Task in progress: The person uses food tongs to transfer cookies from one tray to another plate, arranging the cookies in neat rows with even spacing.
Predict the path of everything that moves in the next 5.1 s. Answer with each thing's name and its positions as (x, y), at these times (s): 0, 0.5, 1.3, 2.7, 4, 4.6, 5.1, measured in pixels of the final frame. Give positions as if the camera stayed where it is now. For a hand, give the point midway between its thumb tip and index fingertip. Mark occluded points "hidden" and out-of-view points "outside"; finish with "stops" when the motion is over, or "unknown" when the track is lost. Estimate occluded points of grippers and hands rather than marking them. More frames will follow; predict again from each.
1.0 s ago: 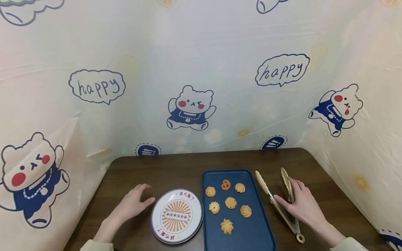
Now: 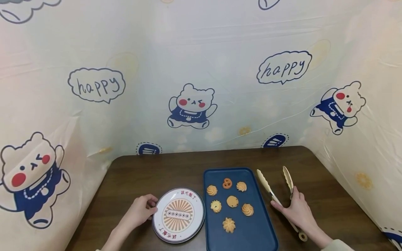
metal tongs with cream tips: (283, 200) (283, 199) (283, 190) (264, 195) (260, 191) (240, 188) (218, 192)
small golden swirl cookie: (241, 186) (241, 186) (241, 186) (241, 186) (238, 183) (217, 182) (194, 186)
right hand: (279, 195) (279, 195) (280, 188) (260, 195) (255, 192) (235, 189) (212, 192)

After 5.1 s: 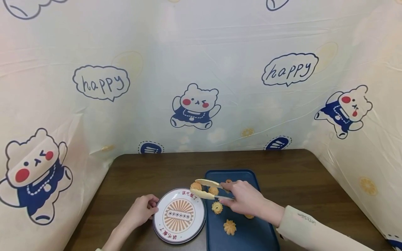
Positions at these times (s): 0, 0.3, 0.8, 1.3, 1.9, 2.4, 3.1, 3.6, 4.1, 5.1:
metal tongs with cream tips: (220, 193) (208, 196) (198, 200) (196, 200) (196, 200) (213, 187) (245, 185) (251, 191) stops
small golden swirl cookie: (196, 187) (185, 191) (176, 197) stops
right hand: (214, 193) (202, 197) (191, 202) (190, 202) (190, 200) (206, 187) (239, 184) (245, 191) stops

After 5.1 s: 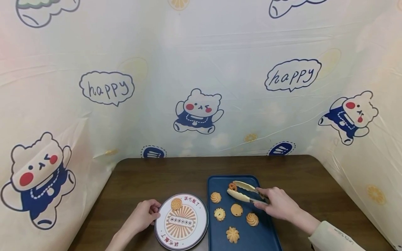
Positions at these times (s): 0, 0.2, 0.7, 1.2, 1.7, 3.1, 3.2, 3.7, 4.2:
metal tongs with cream tips: (254, 196) (254, 194) (243, 192) (226, 196) (214, 202) (210, 205) (210, 205) (214, 202) (232, 198)
brown pretzel-shaped cookie: (233, 186) (232, 185) (219, 184) (201, 192) (191, 199) (189, 203) stops
right hand: (249, 196) (249, 194) (237, 192) (219, 197) (209, 203) (205, 208) (205, 208) (210, 204) (226, 199)

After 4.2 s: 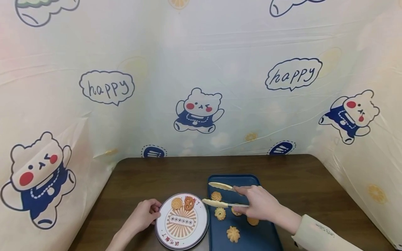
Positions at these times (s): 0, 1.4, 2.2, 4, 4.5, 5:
metal tongs with cream tips: (232, 197) (278, 226) (279, 229) (235, 208) (211, 208) (198, 211)
large golden swirl cookie: (252, 221) (252, 221) (253, 217) (209, 202) (188, 205) (174, 210)
right hand: (227, 199) (274, 229) (276, 232) (228, 209) (206, 210) (192, 213)

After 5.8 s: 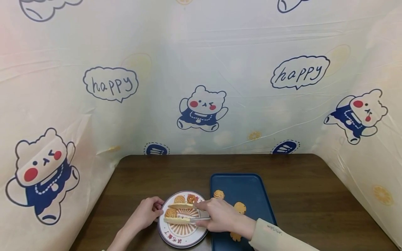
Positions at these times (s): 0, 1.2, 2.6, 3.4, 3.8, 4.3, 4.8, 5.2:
metal tongs with cream tips: (194, 213) (195, 211) (253, 203) (265, 218) (265, 218) (265, 218) (261, 213) (251, 212)
flat round golden cookie: (240, 208) (240, 208) (240, 208) (240, 208) (240, 208) (240, 207) (235, 204) (225, 204)
right hand: (188, 215) (190, 212) (248, 204) (260, 219) (260, 220) (260, 219) (256, 215) (245, 213)

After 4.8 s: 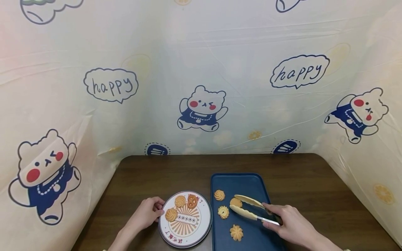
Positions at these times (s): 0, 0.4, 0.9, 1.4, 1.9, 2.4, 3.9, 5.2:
metal tongs with cream tips: (261, 213) (251, 211) (235, 212) (220, 213) (212, 215) (210, 216) (234, 200) (243, 202)
flat round golden cookie: (236, 204) (225, 203) (209, 206) (195, 210) (188, 213) (186, 215) stops
right hand: (256, 215) (245, 213) (229, 213) (215, 215) (206, 217) (205, 218) (228, 200) (237, 203)

